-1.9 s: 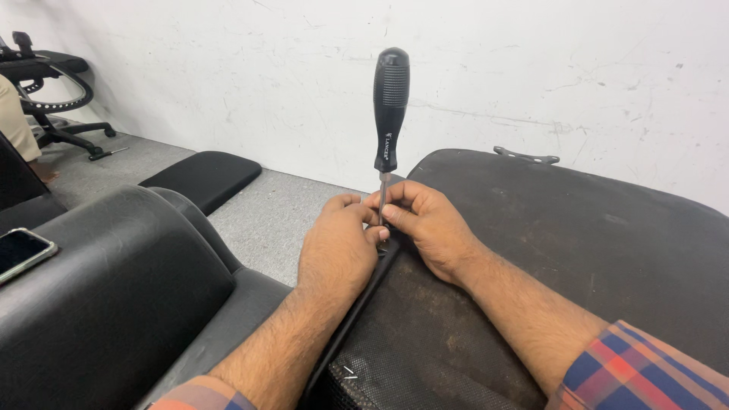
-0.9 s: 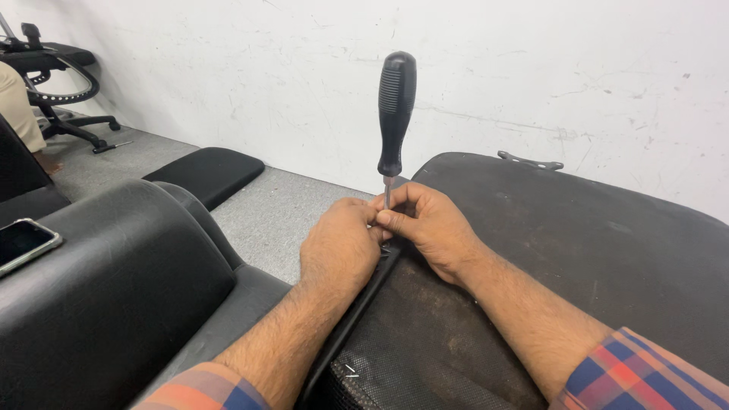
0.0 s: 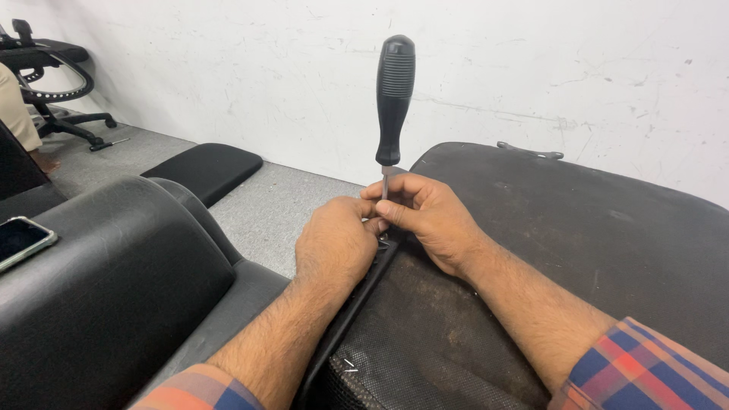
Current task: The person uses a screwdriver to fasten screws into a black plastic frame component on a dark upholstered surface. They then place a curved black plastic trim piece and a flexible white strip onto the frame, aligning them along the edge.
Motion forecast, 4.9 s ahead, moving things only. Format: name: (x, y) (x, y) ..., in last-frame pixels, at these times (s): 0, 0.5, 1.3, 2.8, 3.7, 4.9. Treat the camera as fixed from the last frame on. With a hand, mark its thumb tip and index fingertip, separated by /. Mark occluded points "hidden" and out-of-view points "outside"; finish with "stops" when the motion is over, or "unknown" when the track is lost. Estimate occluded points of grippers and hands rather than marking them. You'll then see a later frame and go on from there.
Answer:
black-handled screwdriver: (388, 146) (393, 143) (399, 143) (379, 147) (375, 146) (376, 137)
left hand: (386, 221)/(378, 225) (390, 227)/(376, 238) (390, 226)/(377, 227) (391, 219)/(380, 224) (388, 225)/(383, 236) (370, 240)/(382, 233)
right hand: (379, 203)/(370, 196) (385, 197)/(372, 196) (384, 197)/(379, 193) (377, 197)/(381, 169) (353, 151)/(369, 42) (361, 150)/(374, 110)

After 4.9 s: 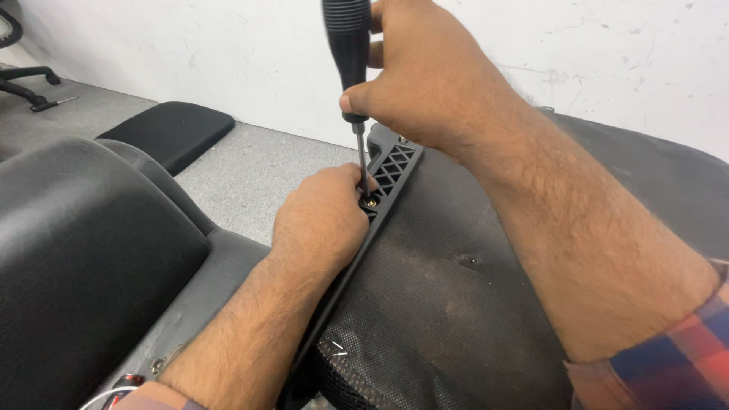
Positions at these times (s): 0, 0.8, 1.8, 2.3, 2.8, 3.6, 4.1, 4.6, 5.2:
black-handled screwdriver: (353, 82) (370, 73) (383, 83) (390, 89) (371, 68) (381, 69) (376, 73) (384, 56) (394, 36)
brass-colored screw: (371, 204) (370, 203) (373, 196) (367, 186) (366, 185) (371, 193) (328, 262) stops
brass-colored screw: (402, 140) (402, 140) (402, 140) (402, 140) (402, 140) (402, 140) (402, 140) (402, 140) (380, 167)
left hand: (350, 203)/(363, 195) (357, 192)/(364, 194) (379, 201)/(360, 189) (377, 207)/(359, 200) (355, 191)/(367, 196) (368, 193)/(369, 194) (390, 179)/(391, 171) (372, 160)/(378, 151) (370, 163)/(378, 168)
right hand: (336, 97)/(349, 47) (356, 87)/(392, 34) unknown

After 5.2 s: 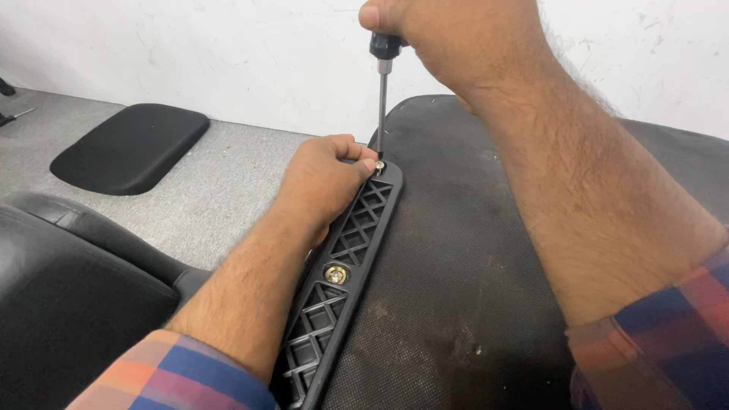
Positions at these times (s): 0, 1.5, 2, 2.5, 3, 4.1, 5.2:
black-handled screwdriver: (386, 32) (365, 38) (367, 45) (387, 44) (373, 42) (390, 43) (383, 47)
left hand: (369, 165)/(377, 168) (382, 161)/(374, 160) stops
right hand: (369, 11)/(386, 15) (369, 123)/(352, 103) (372, 125)/(358, 129) (372, 127)/(374, 125) (374, 129)/(367, 118) (378, 121)/(370, 115) (373, 126)/(370, 116)

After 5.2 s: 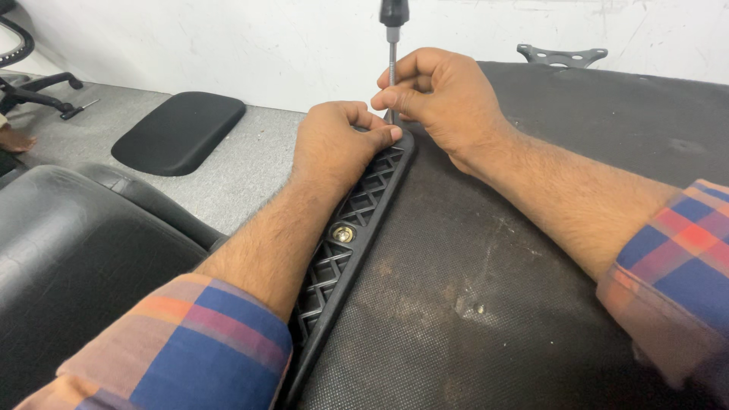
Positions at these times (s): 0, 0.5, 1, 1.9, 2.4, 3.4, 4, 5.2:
black-handled screwdriver: (394, 9) (385, 12) (384, 10) (376, 5) (388, 8) (389, 9) (362, 15) (406, 4)
right hand: (386, 94)/(383, 84) (374, 99)/(382, 85) (384, 95)/(377, 87) (377, 96)/(373, 90) (374, 102)/(378, 97) (376, 108)/(379, 96) (379, 101)/(365, 90) (380, 99)/(373, 89)

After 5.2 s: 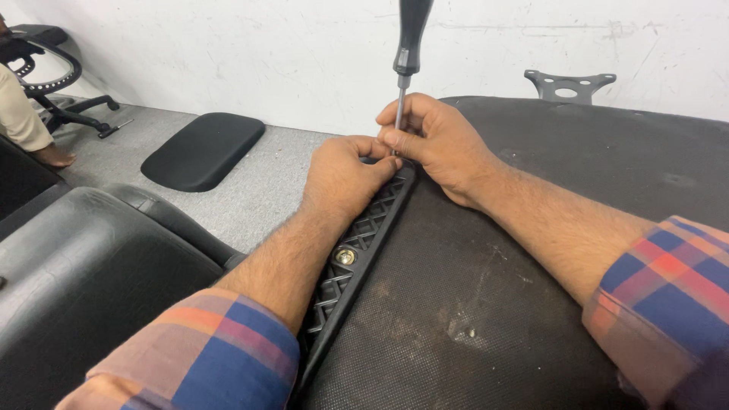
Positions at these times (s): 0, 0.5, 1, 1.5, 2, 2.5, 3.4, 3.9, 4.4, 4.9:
black-handled screwdriver: (409, 50) (384, 50) (386, 53) (399, 52) (368, 59) (364, 67) (381, 60) (384, 63) (391, 67) (388, 59)

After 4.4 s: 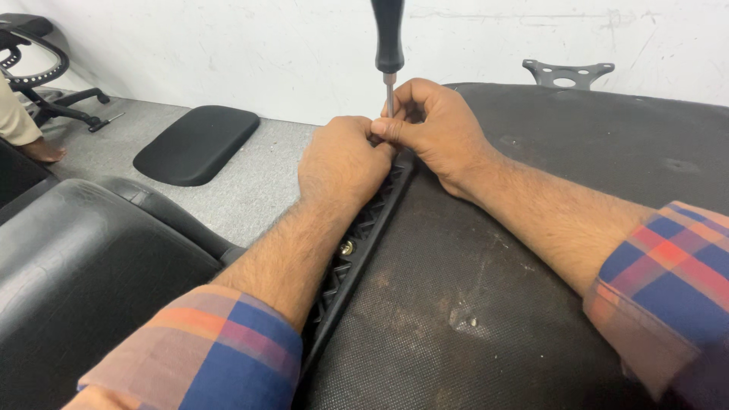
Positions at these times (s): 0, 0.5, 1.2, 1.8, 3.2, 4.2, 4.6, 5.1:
black-handled screwdriver: (390, 49) (386, 41) (389, 36) (374, 39) (361, 45) (378, 41) (377, 40) (382, 49)
left hand: (393, 144)/(381, 149) (398, 139)/(382, 154) (366, 132)/(380, 128) (390, 136)/(387, 139) (388, 138)/(386, 139) (392, 136)/(384, 143) (393, 136)/(387, 146) (400, 140)/(395, 155)
right hand: (377, 122)/(380, 116) (380, 116)/(381, 107) (374, 120)/(381, 106) (377, 115)/(372, 101) (369, 118)/(372, 104) (373, 119)/(375, 105) (375, 78)/(371, 22) (373, 28)/(391, 22)

